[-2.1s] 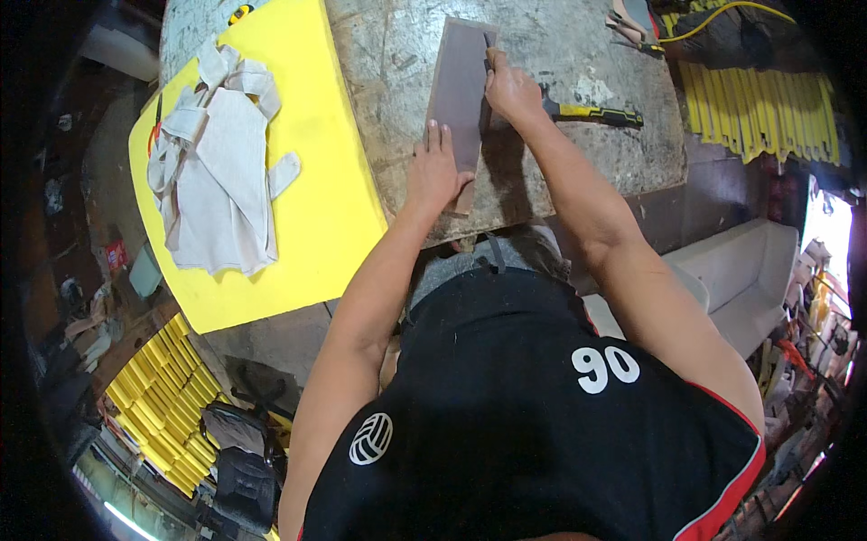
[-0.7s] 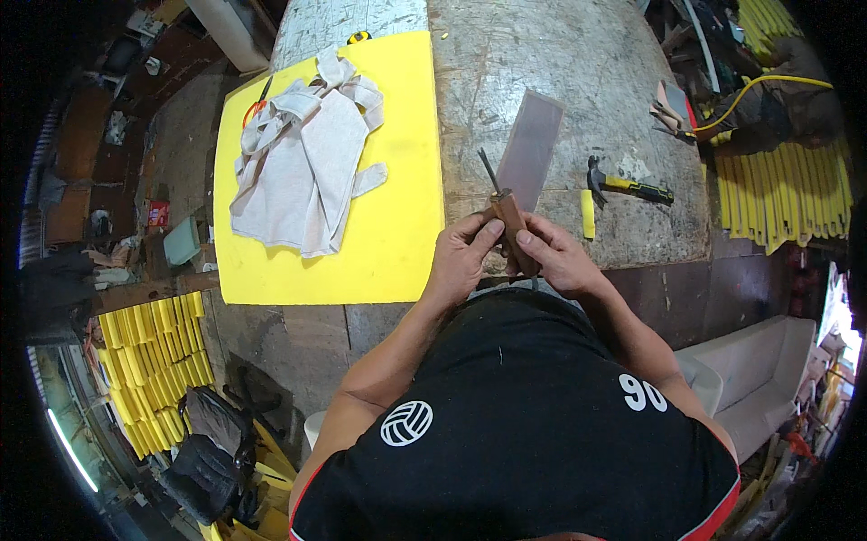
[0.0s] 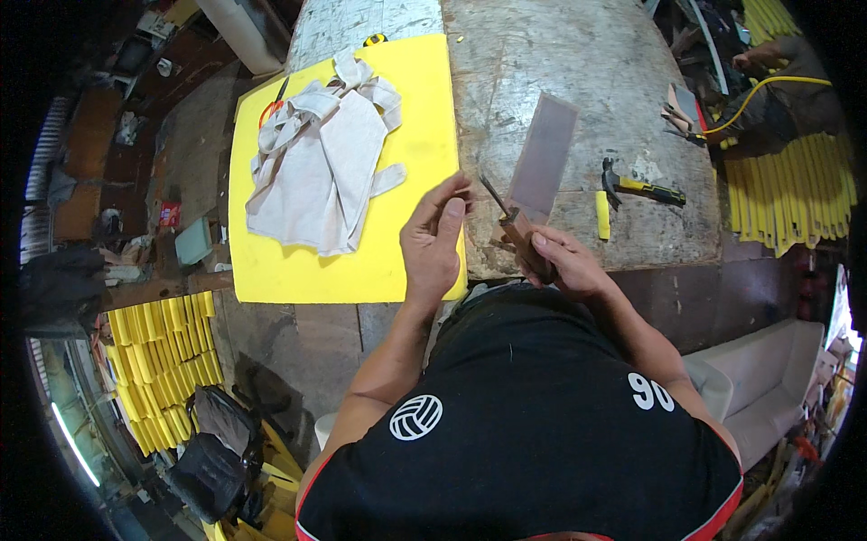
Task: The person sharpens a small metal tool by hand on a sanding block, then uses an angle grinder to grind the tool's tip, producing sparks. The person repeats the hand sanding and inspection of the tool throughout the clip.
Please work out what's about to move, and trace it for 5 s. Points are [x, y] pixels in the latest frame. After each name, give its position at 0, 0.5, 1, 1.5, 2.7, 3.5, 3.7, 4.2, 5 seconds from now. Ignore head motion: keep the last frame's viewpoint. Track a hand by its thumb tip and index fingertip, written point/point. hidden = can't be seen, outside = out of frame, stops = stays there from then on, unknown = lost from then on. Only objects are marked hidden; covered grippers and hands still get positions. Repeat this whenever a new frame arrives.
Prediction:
small metal tool with wooden handle: [512, 222] [504, 226] [501, 218] [496, 208] [479, 216] [472, 213] [471, 211] [479, 166] [474, 165]
left hand: [462, 203]/[466, 180] [456, 210]/[460, 181] [448, 205]/[454, 180] [429, 196]/[434, 189] [423, 202]/[426, 198] [420, 199]/[419, 196] [420, 198]/[419, 195] [492, 183]/[494, 175] [485, 183]/[488, 174]
right hand: [533, 236]/[511, 240] [526, 238]/[506, 249] [517, 233]/[503, 235] [518, 231]/[521, 202] [506, 241]/[508, 210] [498, 238]/[501, 207] [499, 236]/[501, 206] [501, 205]/[510, 172] [499, 211]/[504, 176]

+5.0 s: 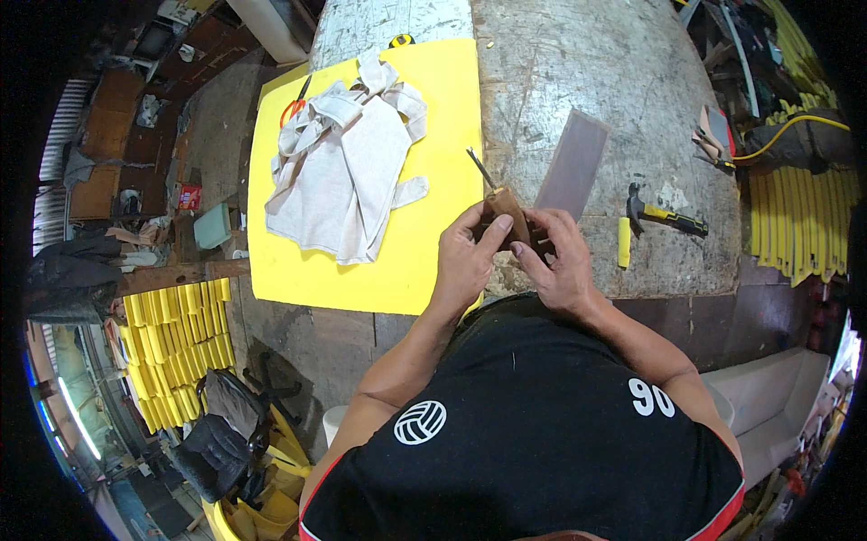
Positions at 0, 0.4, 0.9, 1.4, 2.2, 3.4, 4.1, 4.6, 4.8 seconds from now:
small metal tool with wooden handle: [499, 197] [499, 199] [498, 201] [499, 204] [499, 205] [491, 209] [565, 241] [658, 295] [700, 315]
left hand: [508, 219]/[512, 207] [508, 223]/[511, 209] [505, 222]/[511, 207] [507, 225]/[508, 212] [506, 228]/[507, 214] [498, 227]/[499, 209] [564, 256]/[567, 231] [663, 310]/[659, 289] [702, 330]/[700, 308]
right hand: [520, 247]/[528, 211] [520, 250]/[528, 216] [516, 252]/[525, 216] [515, 251]/[526, 217] [513, 251]/[524, 218] [505, 253]/[516, 221] [591, 296]/[604, 272] [707, 341]/[714, 326] [739, 367]/[745, 356]

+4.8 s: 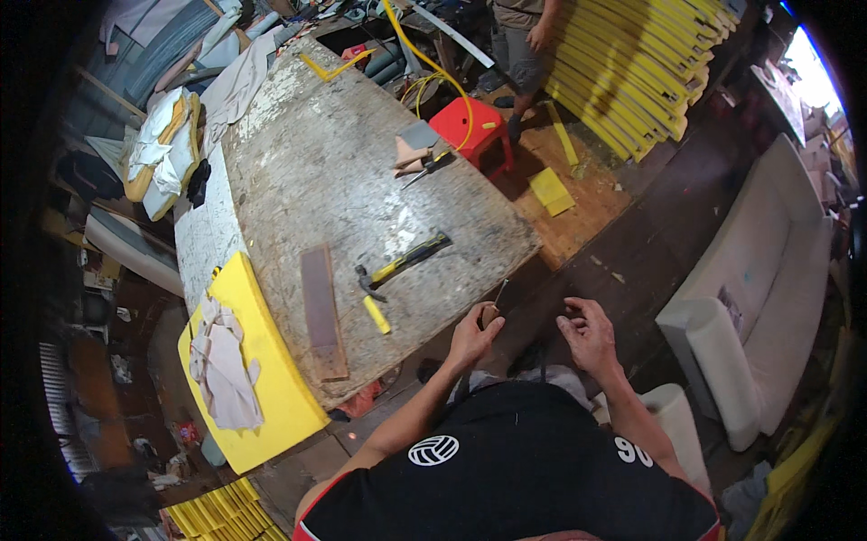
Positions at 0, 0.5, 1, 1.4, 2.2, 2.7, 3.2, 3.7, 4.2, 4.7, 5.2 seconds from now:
small metal tool with wooden handle: [490, 310] [496, 239] [495, 228] [510, 197] [490, 70] [459, 50] [439, 44] [454, 71] [454, 74] [442, 76] [466, 156]
left hand: [502, 321]/[490, 303] [505, 244]/[494, 239] [504, 227]/[494, 233] [520, 194]/[506, 200] [502, 65]/[486, 72] [468, 45]/[456, 52] [450, 39]/[435, 44] [463, 66]/[451, 73] [462, 70]/[449, 74] [452, 72]/[438, 77] [475, 148]/[465, 161]
right hand: [564, 320]/[569, 301] [610, 264]/[612, 249] [611, 178]/[610, 171] [592, 125]/[588, 122] [527, 74]/[519, 75] [476, 42]/[470, 45] [454, 29]/[445, 34] [467, 45]/[460, 49] [471, 50]/[466, 52] [473, 58]/[466, 58] [479, 106]/[472, 114]

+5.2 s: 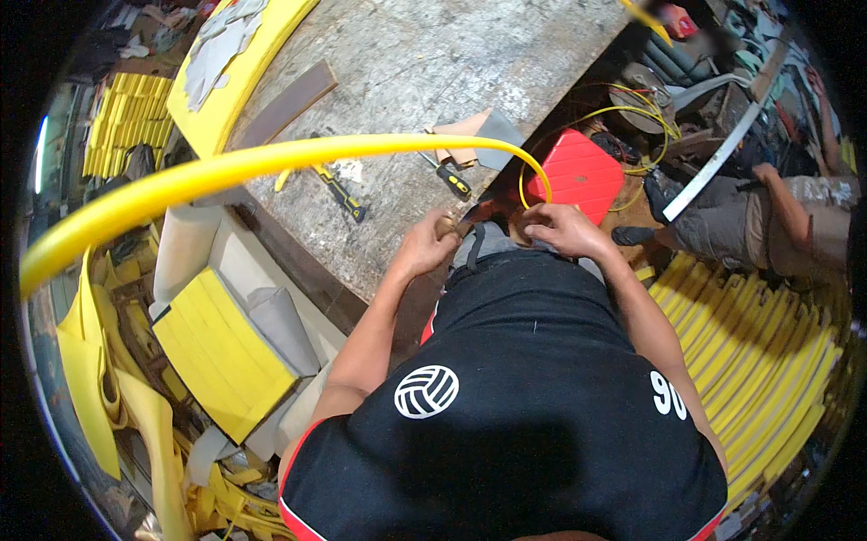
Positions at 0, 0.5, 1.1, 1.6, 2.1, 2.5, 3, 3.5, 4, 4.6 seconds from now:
small metal tool with wooden handle: [448, 223] [434, 211] [459, 134] [448, 174] [446, 164] [462, 149] [453, 169] [448, 174] stops
left hand: [457, 234]/[445, 222] [447, 215]/[435, 205] [472, 140]/[460, 135] [459, 179]/[447, 168] [455, 167]/[444, 154] [469, 158]/[462, 154] [464, 178]/[451, 165] [459, 184]/[445, 172] stops
right hand: [531, 230]/[530, 216] [505, 201]/[517, 196] [579, 237]/[584, 230] [588, 239]/[591, 231] [585, 236]/[585, 226] [590, 245]/[591, 234] [577, 244]/[576, 232] stops

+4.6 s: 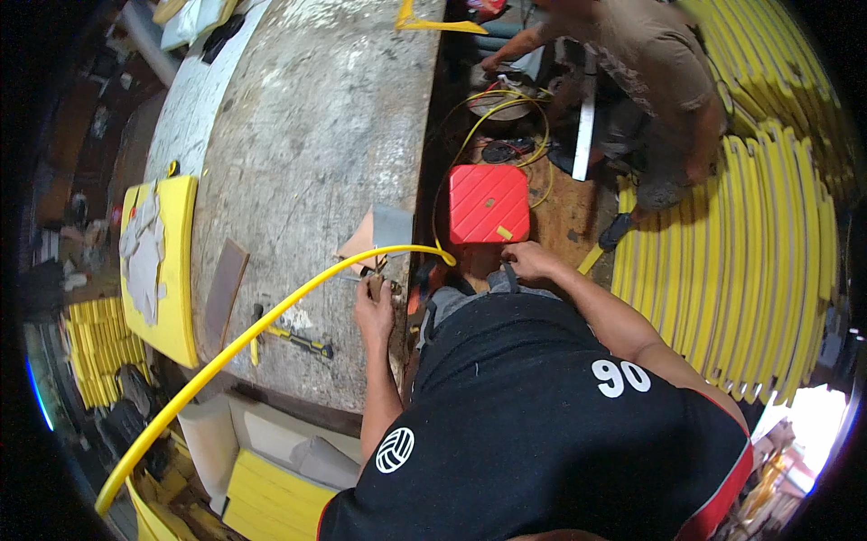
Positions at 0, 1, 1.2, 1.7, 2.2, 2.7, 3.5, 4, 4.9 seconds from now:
small metal tool with wooden handle: [375, 281] [384, 271] [384, 269] [382, 269] [382, 269] [372, 287] [422, 276] [448, 260] [438, 255]
left hand: [388, 283]/[373, 277] [397, 268]/[381, 263] [397, 266]/[382, 260] [394, 270]/[378, 263] [393, 274]/[377, 264] [382, 288]/[368, 283] [438, 278]/[432, 272] [455, 262]/[450, 256] [440, 258]/[439, 255]
right hand: [512, 264]/[507, 254] [512, 266]/[516, 250] [511, 266]/[515, 251] [507, 266]/[511, 250] [510, 267]/[510, 256] [531, 278]/[536, 271] [558, 298]/[561, 306] [581, 325]/[565, 334] [542, 291]/[548, 294]

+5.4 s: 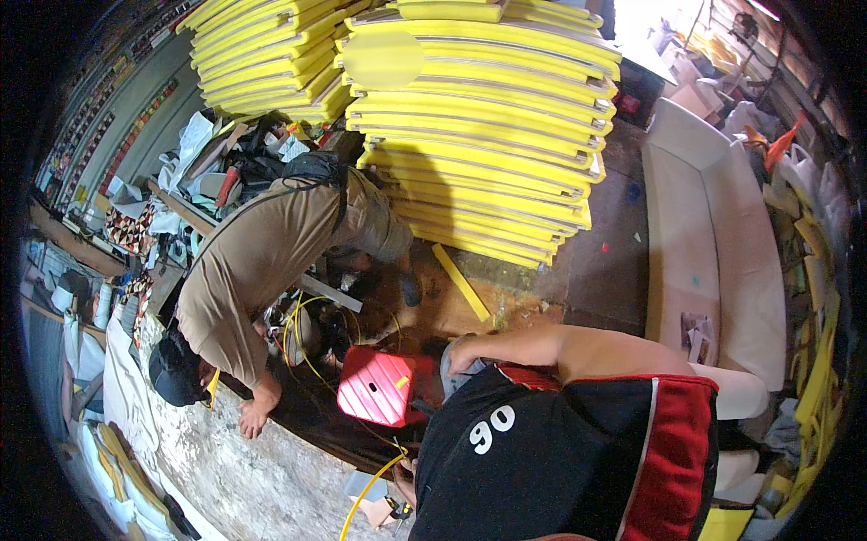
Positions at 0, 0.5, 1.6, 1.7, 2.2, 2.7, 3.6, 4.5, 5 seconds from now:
small metal tool with wooden handle: [406, 464] [413, 472] [431, 473] [433, 469] [428, 454] [420, 451] [382, 470] [321, 467] [328, 474]
red angle grinder: hidden hidden hidden hidden [195, 241] [195, 241] [176, 288] [295, 441] [329, 441]
left hand: [412, 456]/[408, 457] [419, 468]/[411, 468] [439, 472]/[430, 474] [440, 468]/[431, 470] [437, 453]/[426, 455] [427, 445]/[417, 451] [384, 460]/[377, 470] [320, 441]/[305, 438] [324, 448]/[323, 431]
right hand: [450, 377]/[459, 363] [453, 381]/[460, 366] [449, 375]/[445, 354] [448, 371]/[443, 350] [391, 381]/[382, 361] [346, 369]/[339, 356] [167, 283]/[179, 293] [354, 446]/[309, 410] [407, 412]/[357, 404]

